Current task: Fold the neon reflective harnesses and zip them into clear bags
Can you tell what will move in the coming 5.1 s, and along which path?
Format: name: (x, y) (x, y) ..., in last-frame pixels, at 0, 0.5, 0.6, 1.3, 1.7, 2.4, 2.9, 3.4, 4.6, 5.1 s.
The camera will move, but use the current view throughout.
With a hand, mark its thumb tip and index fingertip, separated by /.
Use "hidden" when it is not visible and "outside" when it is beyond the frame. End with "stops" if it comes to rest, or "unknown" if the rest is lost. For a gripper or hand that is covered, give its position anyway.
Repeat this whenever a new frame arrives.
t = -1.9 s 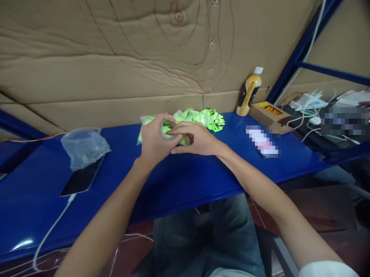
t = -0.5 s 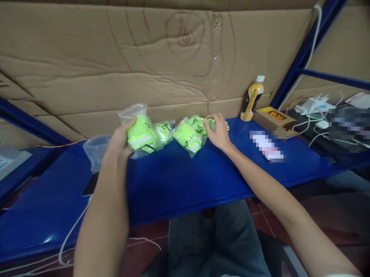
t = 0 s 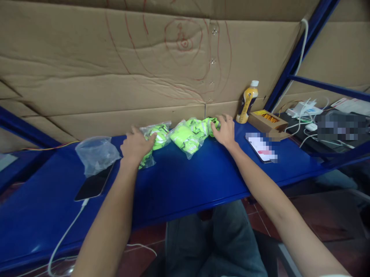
bagged neon harness: (143, 154) (137, 147) (133, 141) stops
neon reflective harness with black buckle: (214, 126) (215, 129) (219, 127) (209, 117) (195, 122) (198, 122) (196, 123) (198, 127) (193, 134) (188, 121)
left hand: (157, 133)/(137, 132) (139, 123)/(139, 120) (145, 124)/(142, 122) (205, 100)/(202, 82) (186, 80)/(185, 89) (194, 95)/(187, 97) (188, 96)/(174, 103) (189, 96)/(185, 95) (77, 76)/(71, 88) unknown
right hand: (211, 124)/(214, 117) (211, 136)/(216, 125) (214, 127)/(222, 121) (207, 67)/(211, 81) (185, 92)/(192, 70) (189, 73)/(195, 66) (202, 71)/(213, 69) (192, 91)/(204, 92) unknown

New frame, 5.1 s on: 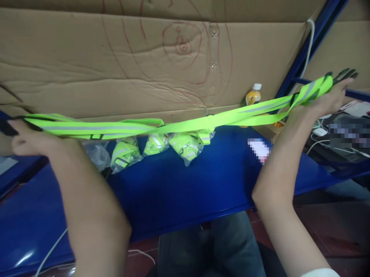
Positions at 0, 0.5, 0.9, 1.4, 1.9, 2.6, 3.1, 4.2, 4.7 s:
neon reflective harness with black buckle: (188, 125) (186, 141) (187, 141) (185, 141) (188, 134) (188, 132) (186, 131) (186, 138) (185, 143)
right hand: (351, 80)/(340, 79) (200, 68)/(200, 81) (186, 89)/(191, 98) (171, 89)/(180, 105) (183, 89)/(173, 86) (188, 102)/(203, 105) (189, 100)/(182, 95) (190, 119)/(206, 108) (172, 118)/(186, 118)

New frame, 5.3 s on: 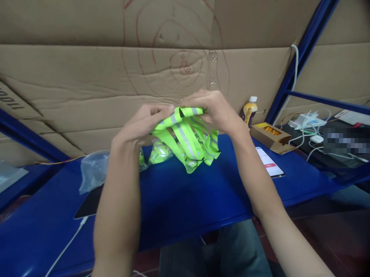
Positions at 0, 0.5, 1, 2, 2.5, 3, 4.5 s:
neon reflective harness with black buckle: (187, 136) (189, 133) (184, 123) (182, 124) (180, 112) (170, 107) (198, 120)
left hand: (181, 109)/(179, 121) (188, 118)/(181, 113) (185, 126)/(179, 109) (186, 125)/(180, 113) (174, 93)/(173, 99) (180, 110)/(174, 111) (214, 124)/(211, 114)
right hand: (189, 114)/(179, 114) (193, 119)/(196, 118) (194, 118)/(177, 104) (188, 131)/(186, 116) (190, 112)/(187, 108) (185, 116)/(181, 105) (198, 130)/(202, 128)

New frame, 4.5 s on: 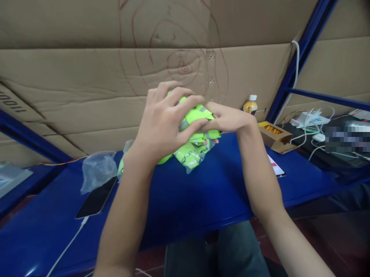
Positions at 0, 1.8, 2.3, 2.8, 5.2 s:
neon reflective harness with black buckle: (194, 121) (170, 114) (173, 121) (184, 102) (178, 116)
left hand: (210, 124)/(207, 115) (165, 85)/(176, 104) (179, 109)/(177, 112) (169, 85)/(187, 79) unknown
right hand: (195, 131)/(199, 129) (167, 117)/(172, 107) (169, 100)/(162, 124) (173, 106)/(179, 100) (178, 105)/(176, 98)

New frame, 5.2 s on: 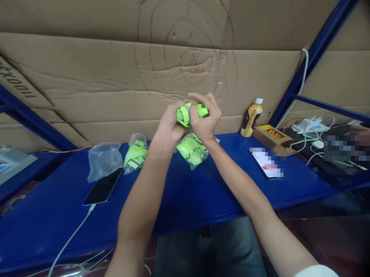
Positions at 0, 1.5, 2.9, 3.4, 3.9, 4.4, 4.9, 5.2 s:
neon reflective harness with black buckle: (190, 114) (185, 110) (210, 99) (208, 100) (213, 103) (197, 105) (183, 115) (184, 115)
clear zip bag: (105, 160) (105, 160) (105, 160) (98, 120) (202, 114) (192, 114) (183, 119) (186, 120)
right hand: (191, 103)/(189, 96) (182, 97)/(187, 99) (212, 86)/(215, 91) (211, 87)/(214, 89) (205, 95)/(214, 86) (185, 99)/(190, 89) (184, 124)/(180, 112) (181, 117)/(187, 117)

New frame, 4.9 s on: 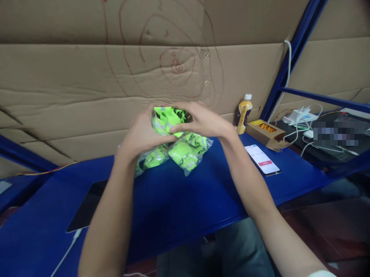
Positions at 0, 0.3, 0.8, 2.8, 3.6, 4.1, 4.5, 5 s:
neon reflective harness with black buckle: (168, 121) (170, 120) (169, 126) (179, 153) (181, 140) (178, 134) (172, 131) (178, 137)
clear zip bag: (161, 129) (163, 130) (163, 131) (178, 149) (180, 134) (171, 131) (162, 130) (174, 134)
left hand: (181, 136)/(170, 110) (185, 137)/(168, 102) (177, 138)/(172, 126) (186, 136)/(182, 127) (178, 114)/(178, 116) (159, 102)/(165, 109) (148, 101)/(162, 113) (171, 110)/(173, 120)
right hand: (169, 131)/(164, 118) (166, 123)/(173, 123) (177, 130)/(182, 130) unknown

